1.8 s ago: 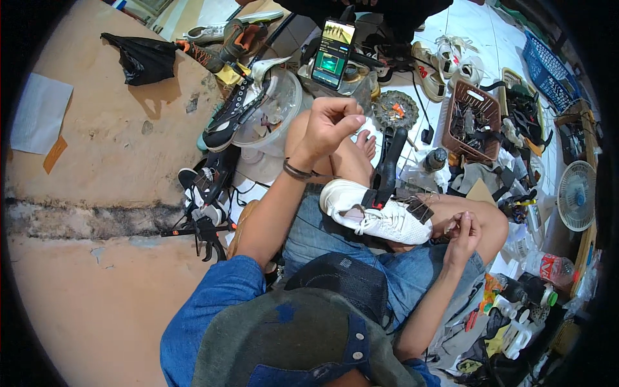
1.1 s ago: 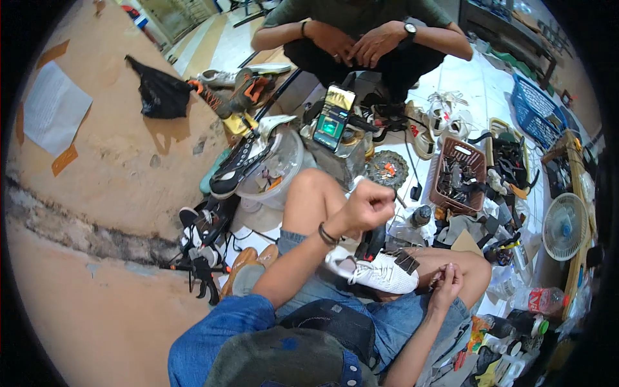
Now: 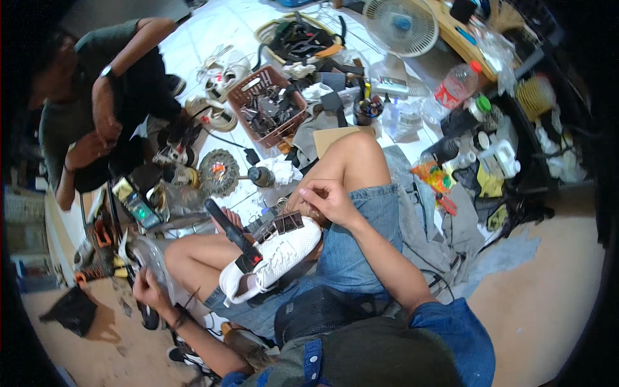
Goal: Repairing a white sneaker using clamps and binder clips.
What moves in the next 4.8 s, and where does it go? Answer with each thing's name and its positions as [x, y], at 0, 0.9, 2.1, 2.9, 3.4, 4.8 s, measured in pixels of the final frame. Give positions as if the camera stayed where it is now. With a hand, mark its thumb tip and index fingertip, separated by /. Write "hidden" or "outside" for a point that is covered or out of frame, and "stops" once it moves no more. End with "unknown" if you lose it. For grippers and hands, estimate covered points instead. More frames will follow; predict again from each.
red utility knife: [446, 204] [446, 204] [457, 171] [124, 348] [122, 351] [115, 331]
left hand: [146, 269]/[150, 278] [139, 271]/[143, 276] [36, 279]/[61, 290] unknown
right hand: [301, 192]/[301, 201] [319, 199]/[319, 201] [457, 170]/[463, 151] [171, 320]/[118, 301] [169, 326]/[112, 312] [157, 301]/[117, 283]

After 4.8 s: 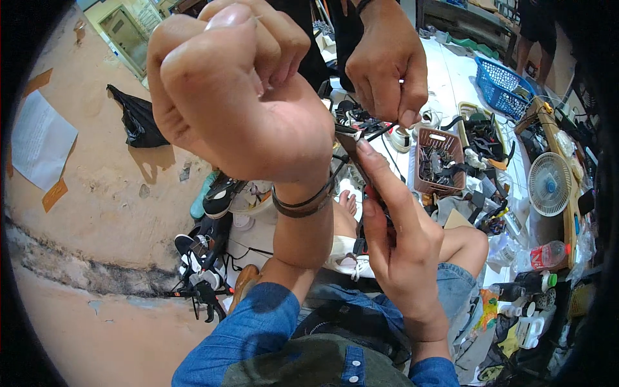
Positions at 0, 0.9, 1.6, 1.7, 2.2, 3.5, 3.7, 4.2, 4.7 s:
left hand: [171, 55]/[206, 99] [205, 70]/[219, 109] [273, 45]/[265, 100] [297, 43]/[280, 99] [262, 45]/[261, 95] [223, 59]/[235, 100] [213, 63]/[228, 100] [204, 61]/[213, 95] [200, 62]/[202, 99]
right hand: [371, 205]/[367, 161] [359, 204]/[355, 144] [372, 195]/[364, 141] [367, 181]/[359, 125] [377, 199]/[370, 150] [354, 160]/[332, 130] [352, 162]/[328, 134] [349, 165]/[326, 140] [333, 164]/[310, 143]

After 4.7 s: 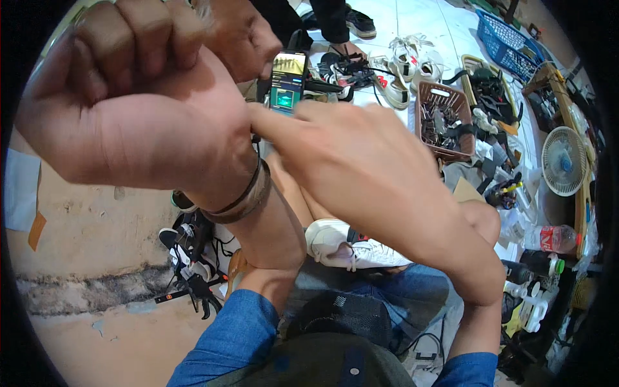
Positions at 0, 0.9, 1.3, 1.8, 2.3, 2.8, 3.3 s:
red utility knife: hidden [281, 123] [272, 117] [236, 107] [241, 127] [267, 49] outside
left hand: [56, 78]/[86, 116] [46, 97]/[79, 120] [33, 112]/[68, 132] [38, 133]/[71, 151] [42, 133]/[76, 146] [40, 157]/[85, 171] [44, 166]/[89, 179]
right hand: [310, 155]/[272, 126] [290, 133]/[232, 91] [317, 129]/[275, 108] [276, 125]/[258, 106] [303, 191]/[230, 174] [362, 97]/[315, 82] [302, 155]/[296, 159]

